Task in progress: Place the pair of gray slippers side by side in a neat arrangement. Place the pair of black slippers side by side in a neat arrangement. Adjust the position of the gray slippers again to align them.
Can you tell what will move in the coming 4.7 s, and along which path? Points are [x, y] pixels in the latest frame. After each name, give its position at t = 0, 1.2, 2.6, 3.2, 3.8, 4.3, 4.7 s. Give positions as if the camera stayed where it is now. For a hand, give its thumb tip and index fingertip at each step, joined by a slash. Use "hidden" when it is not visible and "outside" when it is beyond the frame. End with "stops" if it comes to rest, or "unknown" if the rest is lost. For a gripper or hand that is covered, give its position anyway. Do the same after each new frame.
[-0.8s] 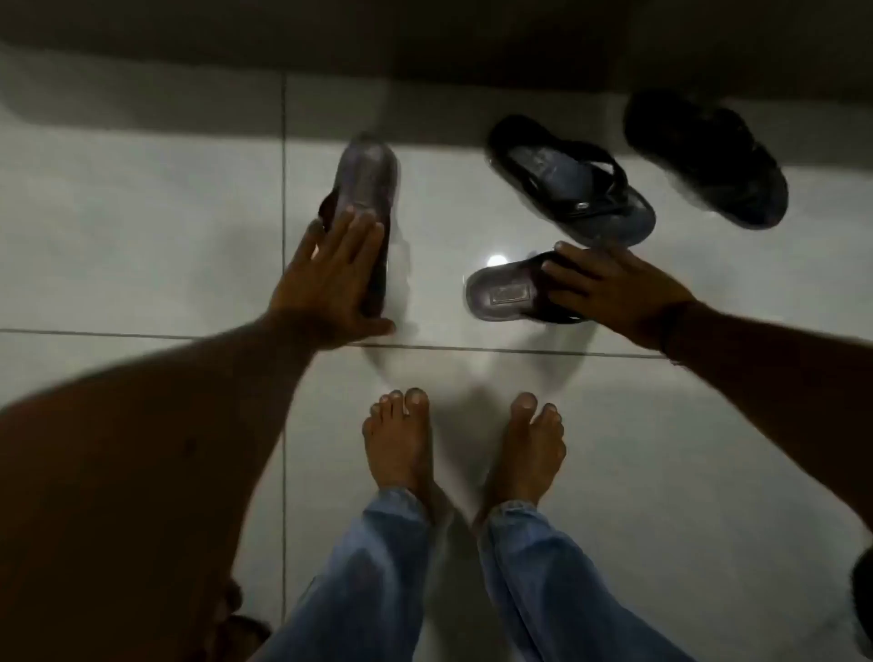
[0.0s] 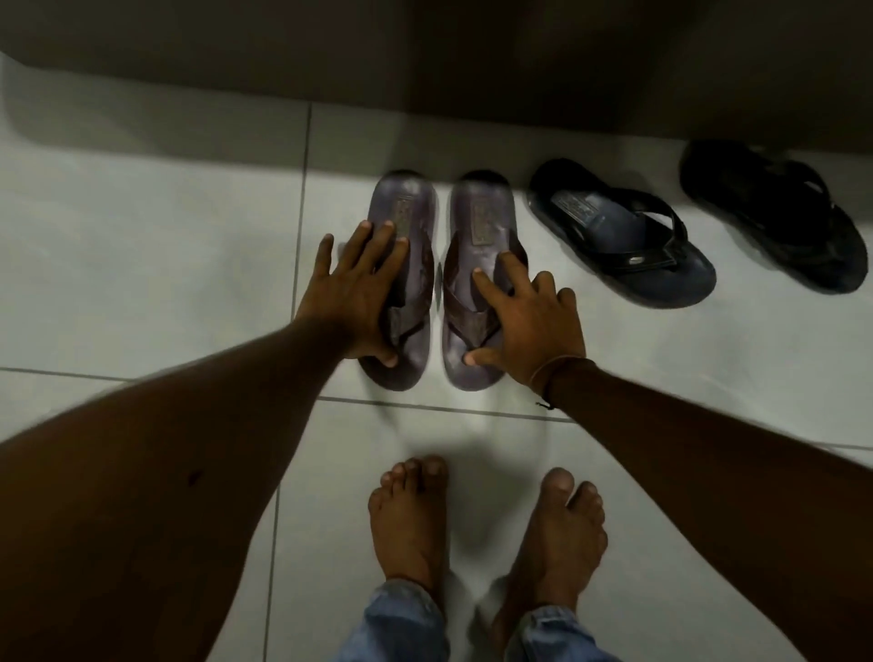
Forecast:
black slipper: [621, 233] [630, 231] [806, 282] [794, 283] stops
black slipper: [773, 214] [802, 209] outside outside stops
left hand: [405, 364]/[403, 235] [742, 269]/[626, 179] [855, 358]/[868, 237] [461, 364]/[430, 230] [404, 357]/[402, 235] [407, 367]/[404, 249] [458, 369]/[440, 228]
right hand: [463, 359]/[478, 269] [845, 246]/[809, 189] outside [524, 389]/[542, 268] [476, 362]/[485, 252] [483, 381]/[485, 271] [518, 394]/[566, 258]

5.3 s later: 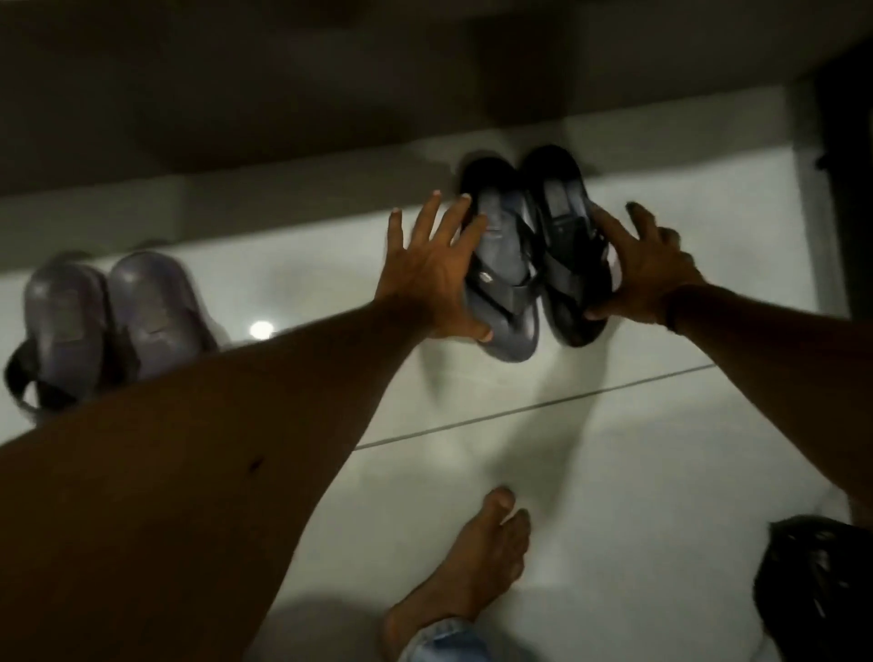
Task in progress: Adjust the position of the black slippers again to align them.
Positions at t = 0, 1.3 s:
black slipper: [499, 257] [488, 309]
black slipper: [566, 246] [562, 303]
left hand: [497, 334]/[482, 208] [506, 388]/[499, 276]
right hand: [584, 322]/[592, 206] [569, 373]/[564, 270]

